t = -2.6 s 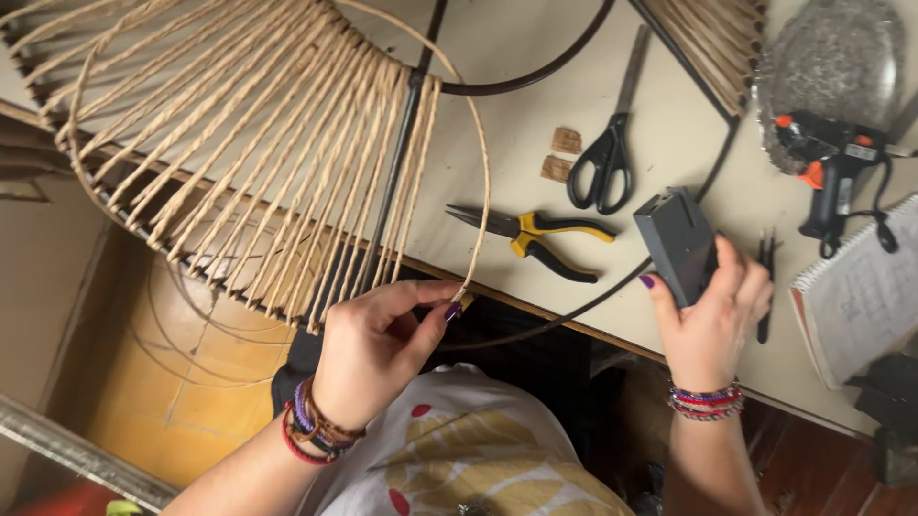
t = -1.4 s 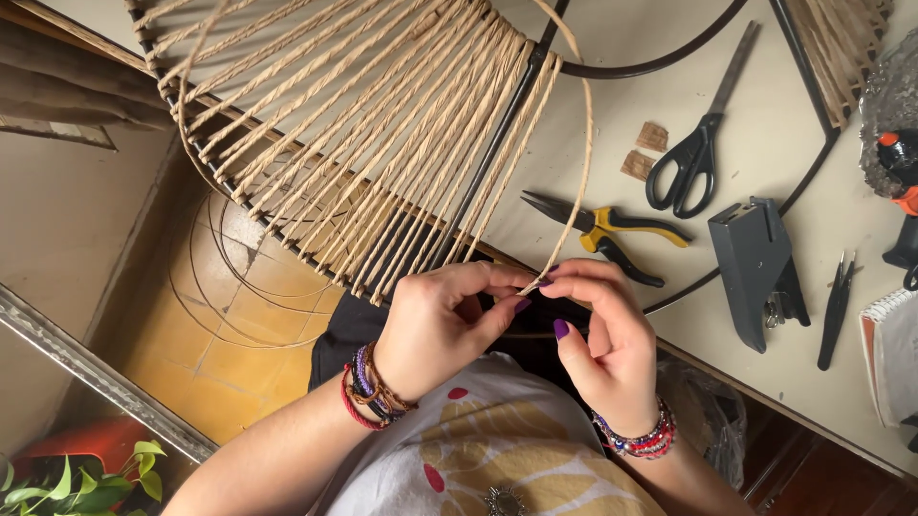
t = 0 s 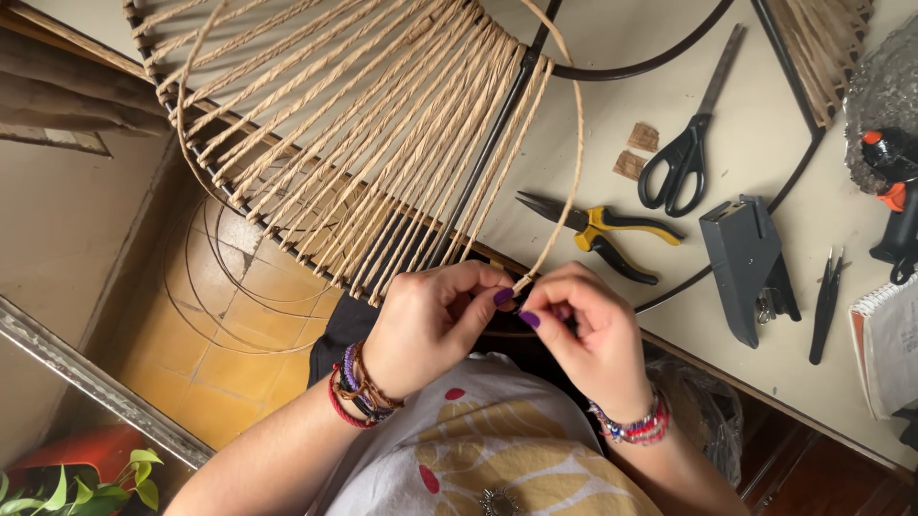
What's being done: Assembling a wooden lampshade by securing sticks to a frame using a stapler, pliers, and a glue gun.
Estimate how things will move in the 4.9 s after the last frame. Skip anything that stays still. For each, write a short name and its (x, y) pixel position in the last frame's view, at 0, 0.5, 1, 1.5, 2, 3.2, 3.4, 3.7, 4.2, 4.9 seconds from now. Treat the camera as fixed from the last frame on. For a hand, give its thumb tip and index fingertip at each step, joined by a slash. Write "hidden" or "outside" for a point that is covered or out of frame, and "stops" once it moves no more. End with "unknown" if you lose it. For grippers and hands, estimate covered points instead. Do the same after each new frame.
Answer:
grey plier stapler: (746, 264) (750, 264) (748, 313) (561, 327) (549, 332) (557, 332) (560, 326) (598, 323) (732, 282) (736, 269)
tan twisted paper cord: (574, 186) (549, 205) (543, 196) (527, 192) (529, 184) (532, 181) (529, 185) (532, 190) (548, 189) (559, 204)
left hand: (498, 291)/(509, 289) (496, 312)/(500, 305) (485, 306)/(487, 306) (459, 303)/(462, 312) (453, 295)/(454, 303) (452, 298)/(454, 307) (456, 301)/(458, 308) (461, 300)/(462, 313) (494, 306)/(512, 282) (519, 305)/(519, 304)
right hand: (524, 309)/(526, 306) (719, 302)/(809, 267) (734, 350)/(654, 338) (565, 358)/(573, 311) (554, 356)/(557, 310) (575, 332)/(586, 328) (560, 352)/(573, 293) (593, 349)/(612, 298) (699, 314)/(761, 292) (681, 306)/(717, 279)

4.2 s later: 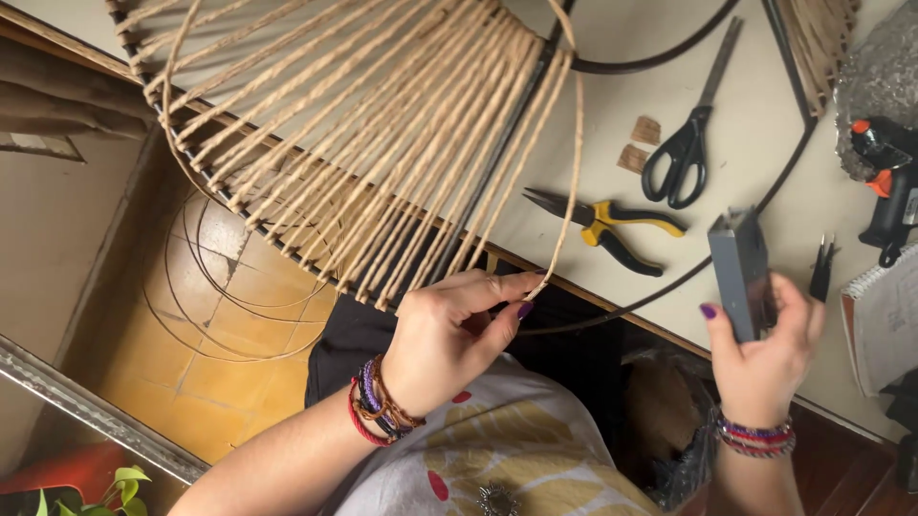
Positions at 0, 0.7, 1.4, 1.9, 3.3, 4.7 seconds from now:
grey plier stapler: (742, 272) (760, 264) stops
yellow and black needle-nose pliers: (598, 221) (598, 221) (610, 240) (645, 304) (608, 311) (602, 319)
tan twisted paper cord: (575, 186) (582, 201) (588, 196) (582, 203) (596, 190) (595, 198)
left hand: (522, 307)/(540, 282) (544, 305)/(544, 304) (548, 307)/(539, 313) (522, 306)/(525, 308) (525, 312)/(528, 298) (523, 312)/(514, 308)
right hand: (710, 305)/(771, 282) (703, 299)/(738, 270) (623, 280)/(642, 231) (665, 327)/(650, 284) (624, 319)/(600, 287) (630, 328)/(603, 295)

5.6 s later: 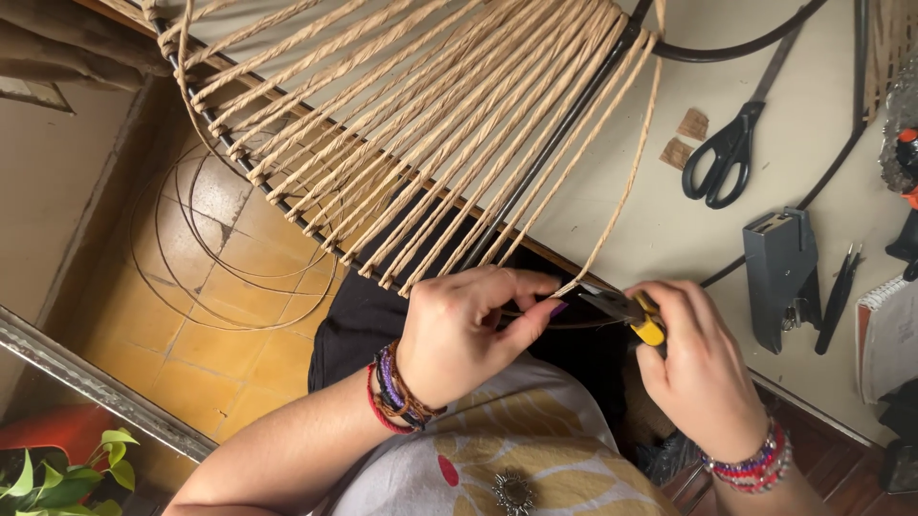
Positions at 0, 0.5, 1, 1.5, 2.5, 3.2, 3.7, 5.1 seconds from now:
yellow and black needle-nose pliers: (641, 318) (631, 333) (630, 340) (632, 327) (659, 222) (646, 201) stops
black tweezers: (838, 300) (838, 300) (838, 300) (838, 300) (838, 300) (828, 285) (636, 304) (636, 313)
tan twisted paper cord: (625, 193) (626, 191) (626, 190) (621, 194) (615, 181) (562, 171) (614, 166) (632, 169)
left hand: (554, 307)/(553, 289) (568, 300)/(565, 299) (576, 305)/(575, 296) (563, 293)/(568, 290) (567, 317)/(577, 290) (539, 282)/(538, 255) (549, 287)/(569, 259) (572, 279)/(588, 257)
right hand: (655, 344)/(635, 291) (642, 362)/(640, 314) (640, 363)/(628, 328) (638, 342)/(642, 300) (664, 252)/(684, 223) (818, 317)/(833, 296) (665, 341)/(664, 304) (654, 328)/(638, 293)

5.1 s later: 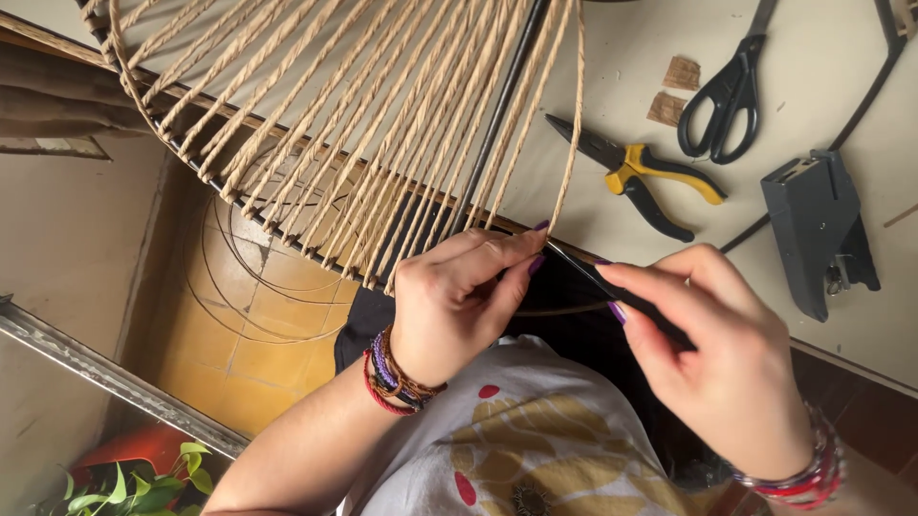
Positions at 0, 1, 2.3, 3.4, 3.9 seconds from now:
black tweezers: (610, 290) (580, 256) (593, 274) (595, 283) (584, 302)
tan twisted paper cord: (577, 136) (578, 142) (571, 155) (588, 157) (593, 162)
left hand: (532, 261)/(544, 236) (531, 264)/(543, 236) (511, 289)/(490, 291) (518, 280)/(525, 263) (516, 288)/(538, 262)
right hand: (630, 304)/(608, 269) (645, 290)/(608, 266) (633, 300)/(613, 274) (636, 317)/(617, 289) (614, 340)/(604, 321)

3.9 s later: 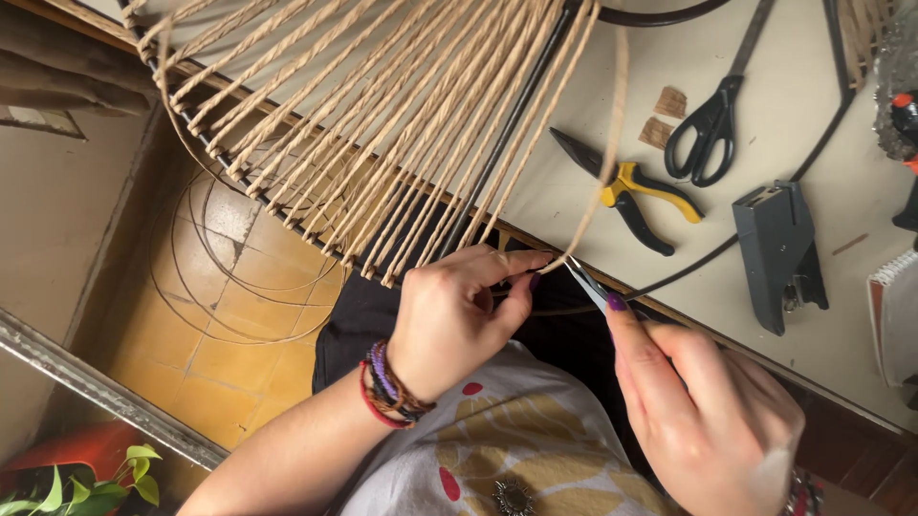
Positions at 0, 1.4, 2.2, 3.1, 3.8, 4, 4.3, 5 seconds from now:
grey plier stapler: (776, 249) (776, 249) (776, 249) (776, 249) (768, 267) (734, 275) (607, 297) (609, 304)
black tweezers: (595, 292) (567, 289) (642, 305) (658, 95) stops
tan twisted paper cord: (607, 165) (580, 160) (578, 163) (553, 152) (573, 154) (575, 155) (576, 143) (568, 139)
left hand: (525, 280)/(549, 256) (524, 275)/(531, 267) (529, 276)/(533, 258) (522, 273)/(522, 259) (533, 273)/(537, 262) (520, 272)/(528, 262) (499, 275)/(508, 271) (489, 273)/(499, 269)
right hand: (623, 328)/(612, 311) (602, 328)/(591, 304) (670, 339)/(658, 309) (726, 247)/(762, 191) (861, 344)/(702, 269) (689, 362)/(656, 282) (608, 329)/(614, 278) (591, 314)/(593, 271)

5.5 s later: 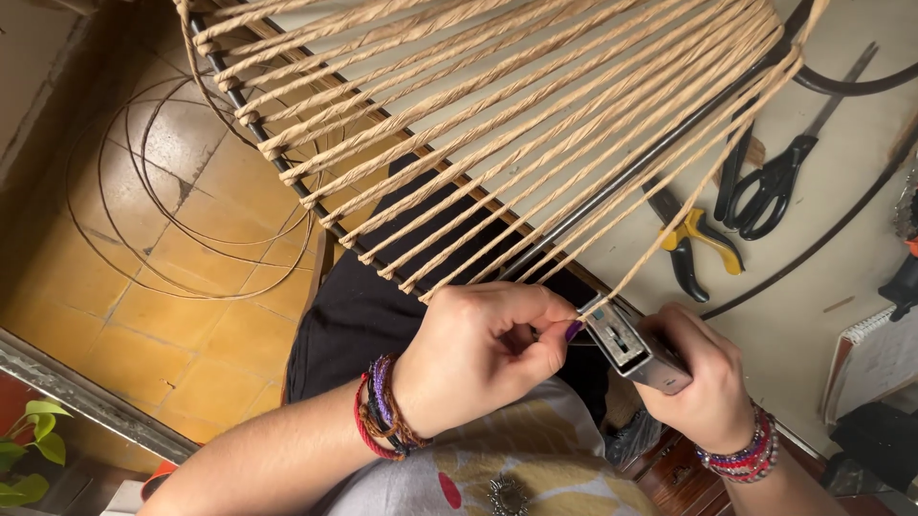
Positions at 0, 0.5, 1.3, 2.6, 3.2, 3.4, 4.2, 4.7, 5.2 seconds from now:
grey plier stapler: (634, 348) (658, 357) (786, 326) (800, 330) stops
yellow and black needle-nose pliers: (683, 229) (683, 229) (683, 229) (705, 329) (663, 344) stops
tan twisted paper cord: (681, 212) (681, 222) (694, 211) (721, 243) (720, 240) (713, 244) (703, 244) (712, 239) (710, 246)
left hand: (563, 332)/(570, 339) (572, 331)/(576, 338) (615, 329)/(627, 309) (641, 352)/(622, 361) (618, 352)/(586, 362) (614, 356)/(594, 355) (609, 360)/(601, 346) (609, 356)/(591, 342) (613, 362)/(588, 349)
right hand: (633, 344)/(645, 344) (642, 389)/(667, 328) (753, 350)/(809, 347) (709, 336)/(708, 300) (673, 330)/(670, 301) (664, 332)/(663, 306) (676, 339)/(653, 317) (660, 346)/(649, 309) (671, 333)/(654, 314)

